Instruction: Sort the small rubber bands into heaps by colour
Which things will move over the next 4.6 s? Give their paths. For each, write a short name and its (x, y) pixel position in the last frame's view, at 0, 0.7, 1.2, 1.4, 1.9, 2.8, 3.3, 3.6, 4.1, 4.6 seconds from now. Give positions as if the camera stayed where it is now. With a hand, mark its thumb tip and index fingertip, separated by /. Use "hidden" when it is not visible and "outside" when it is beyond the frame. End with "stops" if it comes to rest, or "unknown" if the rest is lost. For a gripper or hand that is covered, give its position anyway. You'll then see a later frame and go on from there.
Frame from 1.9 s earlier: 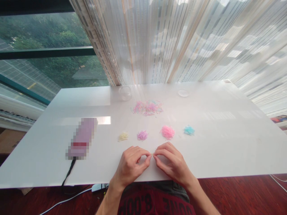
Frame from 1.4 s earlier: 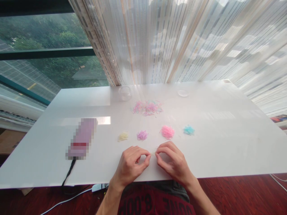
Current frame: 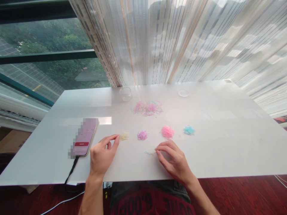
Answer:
left hand: (118, 137)/(119, 138) (115, 139)/(116, 138) (148, 153)/(150, 150) (153, 153)/(153, 151) (150, 153)/(153, 153) (149, 152)/(151, 153) (150, 155)/(152, 155) (149, 157)/(150, 158) (133, 149)/(135, 150) (117, 135)/(118, 136)
right hand: (159, 151)/(155, 152) (160, 148)/(157, 149) (164, 148)/(159, 146) (162, 149)/(158, 146) (161, 151)/(158, 152) (156, 152)/(152, 152) (155, 154)/(152, 155) (156, 154)/(153, 157) stops

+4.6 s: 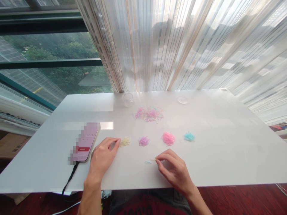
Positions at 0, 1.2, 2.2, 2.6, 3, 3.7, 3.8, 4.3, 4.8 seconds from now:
left hand: (118, 140)/(119, 142) (121, 143)/(123, 140) (151, 160)/(153, 161) (150, 160)/(153, 161) (150, 161)/(154, 163) (150, 163)/(153, 164) stops
right hand: (159, 159)/(156, 162) (164, 157)/(159, 156) (158, 160)/(156, 162) (158, 162)/(155, 160) (158, 162)/(154, 162) (158, 163)/(154, 164) (157, 163)/(154, 164) (157, 164)/(155, 163) (158, 164)/(155, 165)

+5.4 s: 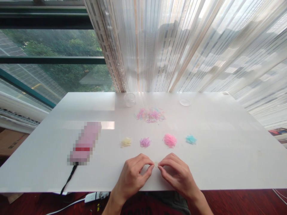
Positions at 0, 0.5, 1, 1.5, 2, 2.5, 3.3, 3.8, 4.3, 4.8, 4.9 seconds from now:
left hand: (152, 165)/(154, 167) (150, 165)/(152, 167) (112, 146)/(113, 146) (117, 148)/(118, 146) (121, 146)/(122, 141) (142, 160)/(145, 157) (153, 163)/(156, 164) stops
right hand: (161, 166)/(159, 168) (161, 165)/(158, 166) (163, 163)/(159, 165) (163, 162)/(159, 164) (163, 161)/(159, 163) (160, 165)/(153, 161) (159, 164)/(157, 165) stops

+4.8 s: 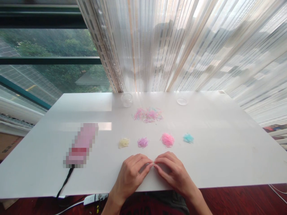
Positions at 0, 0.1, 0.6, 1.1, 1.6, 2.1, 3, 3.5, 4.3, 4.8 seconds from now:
left hand: (151, 164)/(153, 164) (151, 163)/(153, 164) (150, 163)/(152, 166) (150, 162)/(151, 165) (150, 162)/(150, 166) (149, 162)/(150, 166) (149, 162)/(150, 166) (121, 147)/(122, 149) (116, 146)/(119, 141) (119, 148)/(120, 145)

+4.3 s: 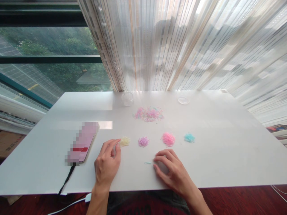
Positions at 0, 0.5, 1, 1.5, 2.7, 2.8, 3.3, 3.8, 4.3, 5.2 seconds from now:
blue and yellow rubber band chain: (149, 162) (150, 162) (153, 161) stops
left hand: (117, 144)/(120, 140) (119, 147)/(121, 144) (151, 160)/(153, 159) (151, 160)/(153, 162) (151, 161)/(153, 159) (151, 161)/(153, 160) (150, 161)/(153, 162) stops

